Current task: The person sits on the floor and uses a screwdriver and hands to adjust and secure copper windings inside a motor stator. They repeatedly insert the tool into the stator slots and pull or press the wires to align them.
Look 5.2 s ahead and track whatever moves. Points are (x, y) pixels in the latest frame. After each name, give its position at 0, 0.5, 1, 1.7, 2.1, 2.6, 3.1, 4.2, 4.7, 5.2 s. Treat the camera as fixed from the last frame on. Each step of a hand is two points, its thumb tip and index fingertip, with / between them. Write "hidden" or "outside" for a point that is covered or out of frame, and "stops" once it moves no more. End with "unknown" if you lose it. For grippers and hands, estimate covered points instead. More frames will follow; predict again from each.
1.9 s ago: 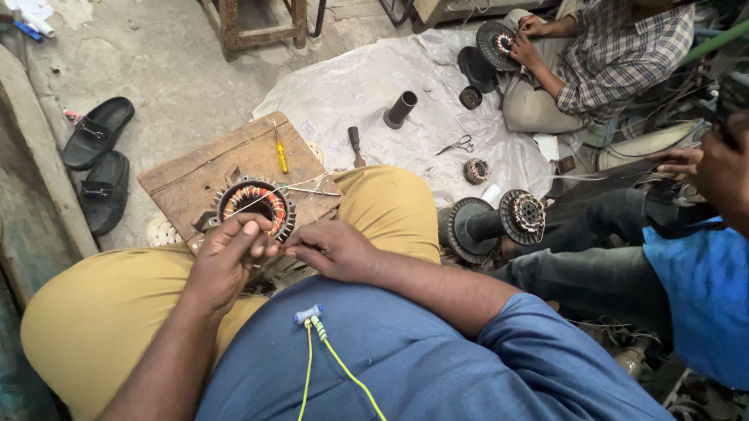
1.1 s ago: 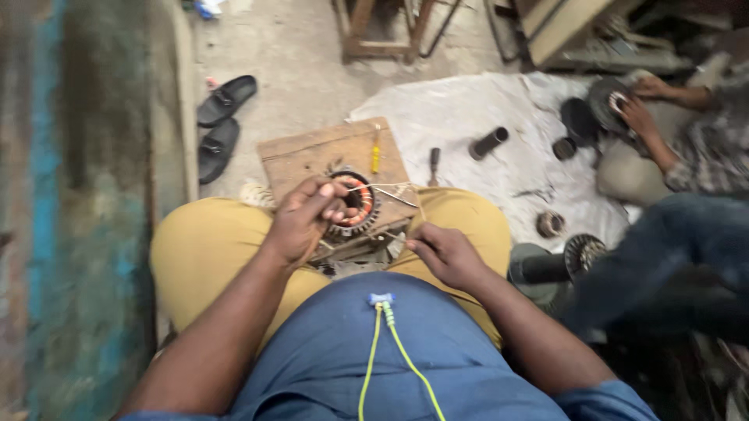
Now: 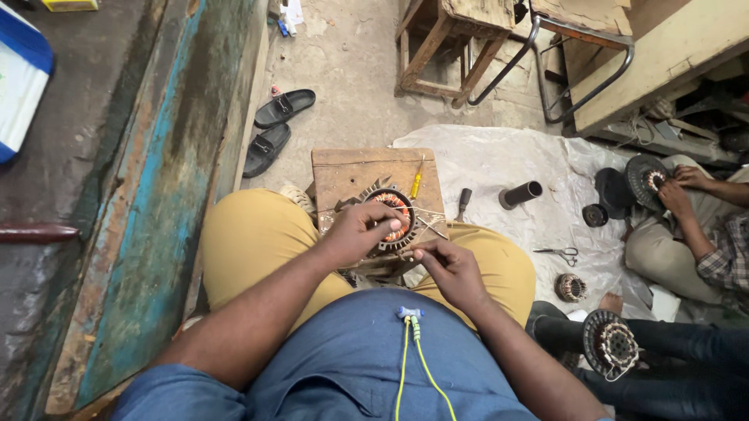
white binding string: (418, 213) (418, 210) (418, 209) (406, 205) (388, 206) (403, 208) (408, 209) (408, 210) (407, 209) (405, 204)
thin wire lacing needle: (404, 256) (395, 250) (397, 248) (404, 251) (396, 235) (386, 215) hidden hidden hidden (429, 243)
left hand: (399, 225)/(403, 220) (398, 226)/(399, 224) (382, 205)/(382, 212) (372, 204)/(366, 202) (375, 203)/(373, 198) (370, 204)/(368, 201) (377, 219)/(373, 215) (378, 228)/(373, 213) (371, 218)/(373, 206) (364, 197)/(360, 193)
right hand: (416, 253)/(413, 248) (409, 260)/(407, 252) (413, 260)/(414, 256) (416, 259)/(419, 253) (404, 231)/(404, 205) (398, 230)/(397, 219) (408, 237)/(406, 227) (411, 251)/(409, 240) (439, 246)/(439, 238) (437, 247)/(437, 237)

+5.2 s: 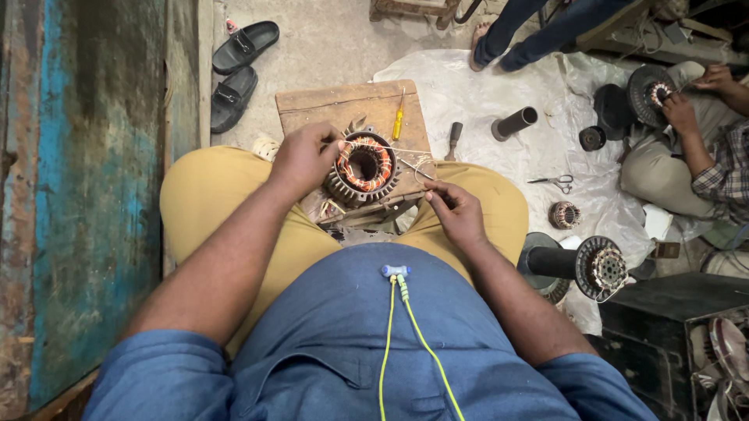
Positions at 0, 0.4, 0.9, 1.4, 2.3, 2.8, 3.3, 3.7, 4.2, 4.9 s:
white binding string: (392, 150) (389, 149) (386, 151) (419, 156) stops
thin wire lacing needle: (419, 192) (403, 192) (381, 158) (385, 153) (388, 151) (375, 166) hidden hidden hidden hidden
left hand: (340, 147)/(336, 142) (338, 143)/(334, 140) (338, 135)/(330, 131) (354, 159)/(320, 101) (350, 146)/(350, 106) (347, 162)/(343, 115) stops
right hand: (428, 196)/(428, 185) (414, 197)/(412, 185) (408, 173)/(398, 161) (414, 174)/(404, 158) (416, 180)/(401, 162) (399, 187)/(390, 175) (397, 177)/(386, 168) (398, 171)/(385, 162) (395, 173)/(381, 164) (391, 165)/(390, 151)

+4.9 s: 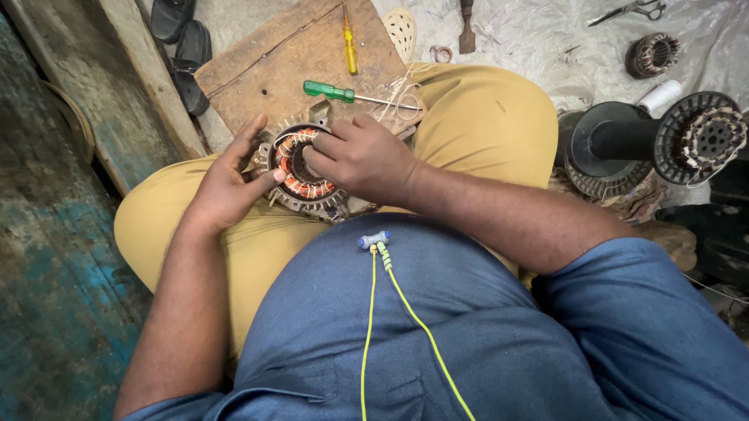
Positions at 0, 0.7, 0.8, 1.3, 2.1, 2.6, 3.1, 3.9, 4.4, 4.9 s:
finned motor stator with copper windings: (308, 165) (308, 165) (307, 164) (309, 166) (310, 167) (310, 169) (308, 169) (303, 191) (309, 181) (315, 182)
left hand: (283, 176)/(263, 116) (284, 177)/(263, 116) (283, 177)/(263, 117) (286, 177)/(264, 116) (286, 177)/(265, 117) (285, 177)/(263, 118) (284, 178)/(261, 120) (296, 181)/(301, 169) (301, 175)/(308, 160) (304, 180)/(304, 166)
right hand: (327, 171)/(317, 154) (330, 172)/(328, 168) (329, 171)/(327, 168) (326, 177)/(326, 171) (329, 177)/(328, 170) (322, 172)/(322, 163) (319, 170)/(321, 161) (315, 190)/(310, 182) (323, 183)/(324, 179) (323, 186)/(322, 179)

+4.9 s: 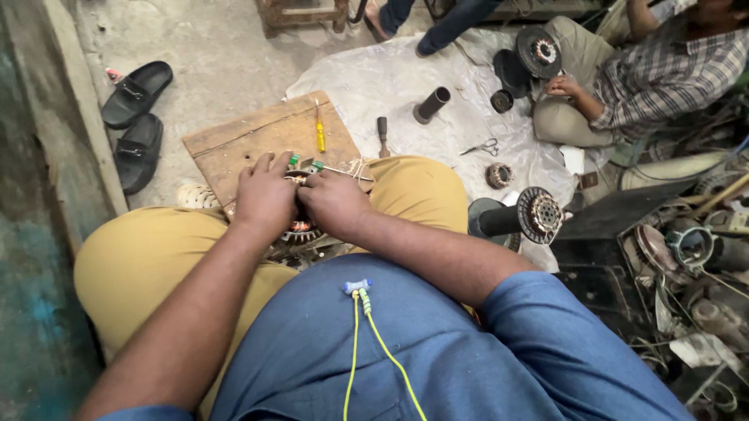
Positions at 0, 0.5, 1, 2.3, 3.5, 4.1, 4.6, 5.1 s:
left hand: (289, 206)/(289, 196) (289, 200)/(286, 193) (279, 193)/(284, 177) (253, 176)/(247, 164) (253, 170)/(249, 160) stops

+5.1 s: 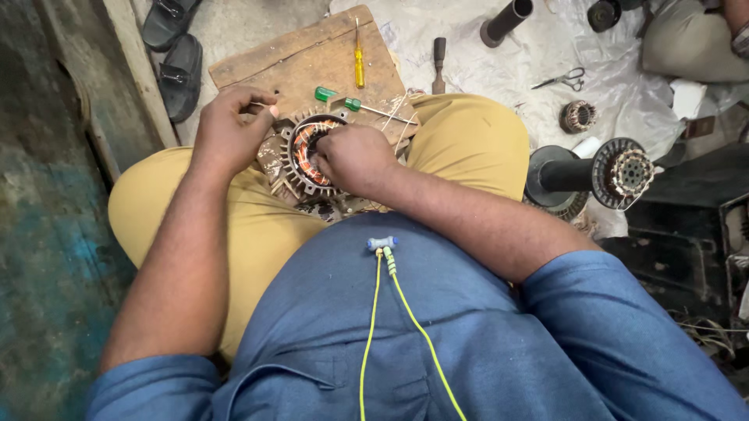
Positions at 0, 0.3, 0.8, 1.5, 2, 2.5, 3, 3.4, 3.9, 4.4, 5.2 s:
finned motor stator with copper windings: (320, 153) (318, 156) (321, 158) (312, 163) (313, 163) (314, 166) (315, 166) (314, 169) (313, 171) (310, 173) (317, 169)
white binding string: (396, 113) (392, 116) (386, 118) (370, 128) (369, 128) (369, 129) (369, 126) (368, 129) (363, 129) stops
left hand: (272, 112)/(270, 100) (270, 112)/(270, 101) (275, 114)/(270, 104) (277, 122)/(271, 115) (277, 124)/(272, 116) (277, 125)/(272, 116) (280, 126)/(275, 120) stops
right hand: (318, 162)/(332, 161) (317, 164)/(328, 162) (319, 162)/(334, 164) (316, 162)/(318, 159) (317, 160)/(319, 157) (318, 164)/(315, 157) (319, 151)/(322, 149) (317, 155)/(319, 153) (322, 161)/(324, 159) (320, 159)/(321, 158) (326, 171)/(323, 164)

